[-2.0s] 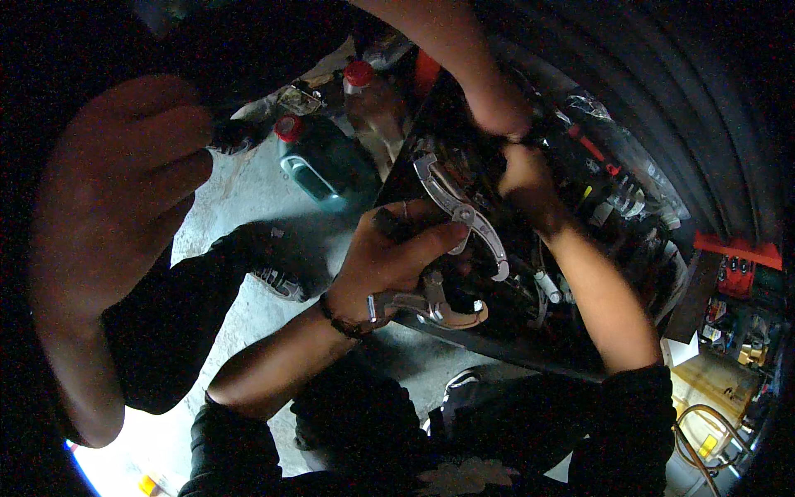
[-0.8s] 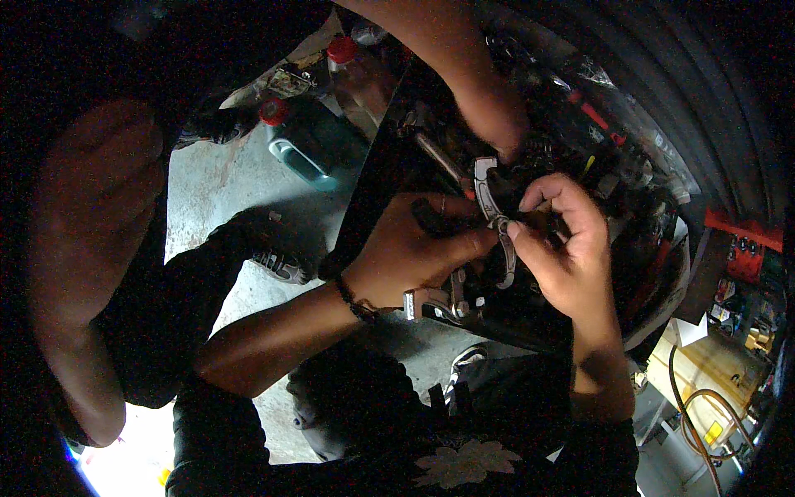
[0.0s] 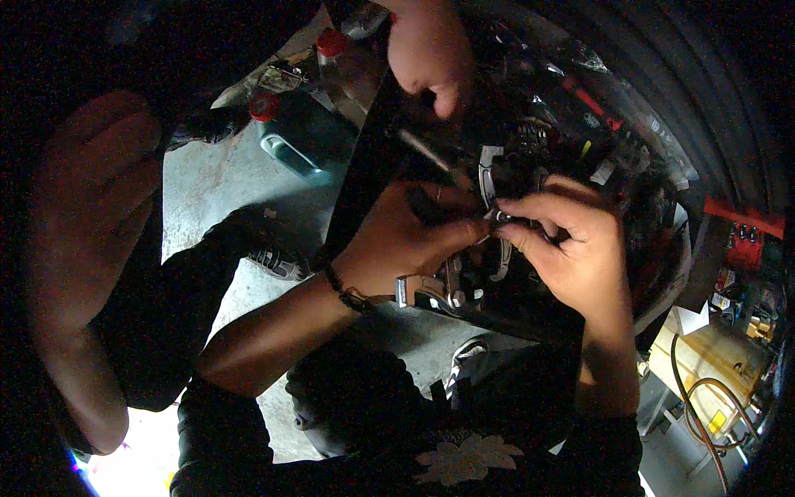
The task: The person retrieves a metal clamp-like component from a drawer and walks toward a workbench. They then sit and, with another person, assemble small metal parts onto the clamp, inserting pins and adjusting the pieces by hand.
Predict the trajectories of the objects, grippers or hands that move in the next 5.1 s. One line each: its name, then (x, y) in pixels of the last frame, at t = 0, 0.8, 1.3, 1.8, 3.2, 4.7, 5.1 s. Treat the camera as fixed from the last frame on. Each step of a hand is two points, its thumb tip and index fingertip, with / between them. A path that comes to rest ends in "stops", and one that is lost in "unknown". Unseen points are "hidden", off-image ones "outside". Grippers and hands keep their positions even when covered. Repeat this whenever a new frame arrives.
metal gear puller with curved jaws: (465, 245) (463, 238) (464, 236) (463, 239) (450, 230) stops
left hand: (481, 227)/(481, 225) (481, 215)/(486, 210) (472, 250)/(486, 207) (479, 226)/(477, 222) (465, 214)/(476, 208) (459, 224)/(476, 187) (464, 217)/(473, 181)
right hand: (506, 228)/(506, 203) (491, 232)/(494, 192) (497, 226)/(500, 204) (501, 226)/(496, 204) (495, 218)/(490, 191) (482, 227)/(487, 187) (489, 222)/(494, 206)

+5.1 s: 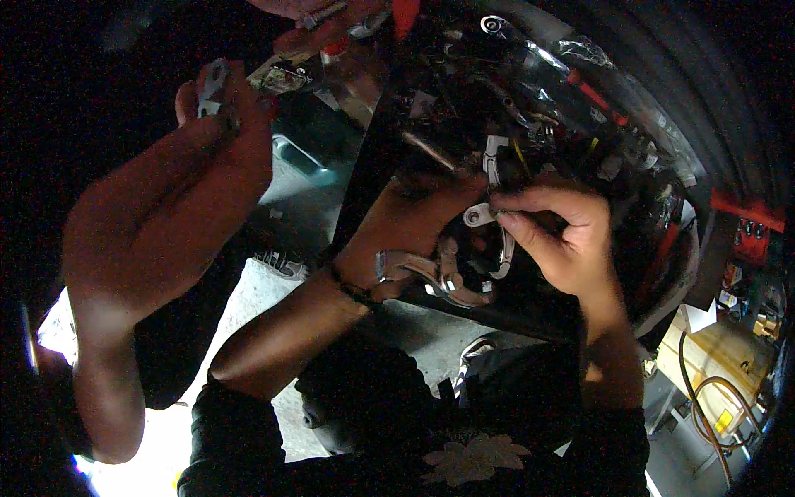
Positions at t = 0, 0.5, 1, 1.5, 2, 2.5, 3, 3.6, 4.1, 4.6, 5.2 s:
metal gear puller with curved jaws: (462, 232) (460, 230) (468, 226) (461, 214) (465, 214) (469, 225) stops
small steel nut: (494, 209) (499, 208) (500, 206) (576, 188) (581, 180) (523, 195) (501, 205) (476, 217) hidden hidden (477, 213)
left hand: (471, 215)/(480, 179) (468, 194)/(489, 195) (478, 186)/(492, 191) (489, 170)/(504, 165) (469, 208)/(492, 183) (468, 187)/(487, 177) (455, 202)/(487, 182) (477, 244)/(493, 204) (475, 245)/(486, 196) (484, 234)/(488, 196) (484, 247)/(492, 194)
right hand: (497, 220)/(502, 204) (503, 222)/(499, 198) (502, 217)/(504, 200) (563, 202)/(549, 179) (577, 182)/(567, 164) (528, 203)/(545, 162) (485, 221)/(490, 208) (483, 228)/(483, 203) (478, 225)/(483, 197) (487, 230)/(484, 206) (482, 224)/(484, 197)

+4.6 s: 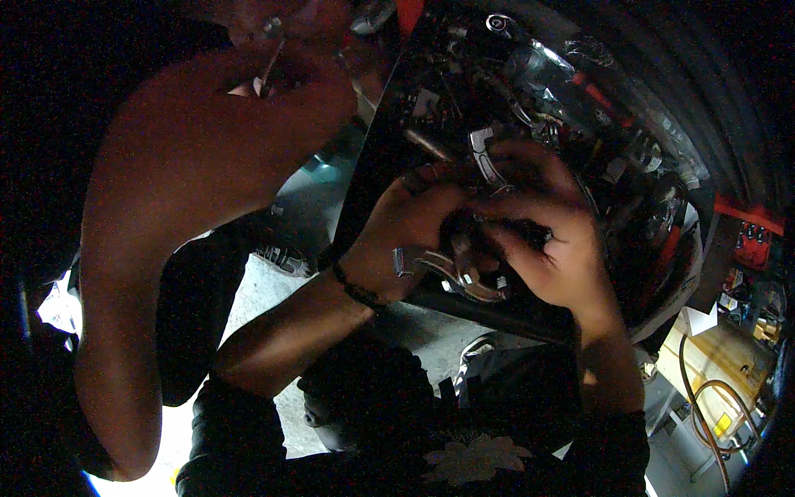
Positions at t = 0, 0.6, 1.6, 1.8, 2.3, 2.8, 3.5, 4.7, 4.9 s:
metal gear puller with curved jaws: (467, 229) (471, 230) (488, 265) (520, 272) (426, 222) (419, 210) (452, 190) (462, 197) (466, 198)
small steel nut: hidden (481, 212) (501, 257) (531, 261) hidden hidden hidden hidden hidden
single curved silver puller jaw: hidden hidden hidden hidden hidden hidden (521, 142) (500, 164) (496, 179)
left hand: (488, 234)/(493, 196) (488, 246)/(497, 193) (493, 231)/(510, 199) (510, 253)/(527, 207) (410, 186)/(460, 123) (395, 191)/(434, 162) (488, 181)/(496, 140) (496, 187)/(502, 123) (518, 210)/(520, 153)
right hand: (491, 230)/(489, 206) (487, 224)/(489, 197) (507, 283)/(506, 220) (527, 261)/(521, 231) (476, 313)/(470, 229) (519, 120)/(519, 106) (537, 189)/(534, 159) (532, 200)/(541, 157) (526, 209)/(536, 160)

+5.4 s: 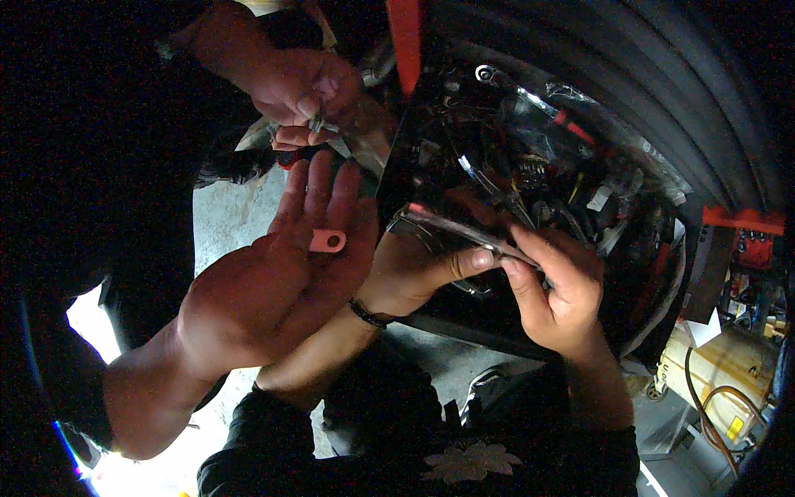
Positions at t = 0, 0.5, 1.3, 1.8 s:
metal gear puller with curved jaws: (452, 241) (449, 233) (426, 219) (435, 224)
single curved silver puller jaw: (482, 237) (576, 212) (439, 113) (378, 125)
left hand: (490, 253)/(489, 221) (485, 237)/(475, 210) (340, 304)/(345, 273) (371, 294)/(364, 257)
right hand: (508, 260)/(508, 228) (579, 254)/(581, 211) (383, 147)/(370, 110) (385, 117)/(338, 110)

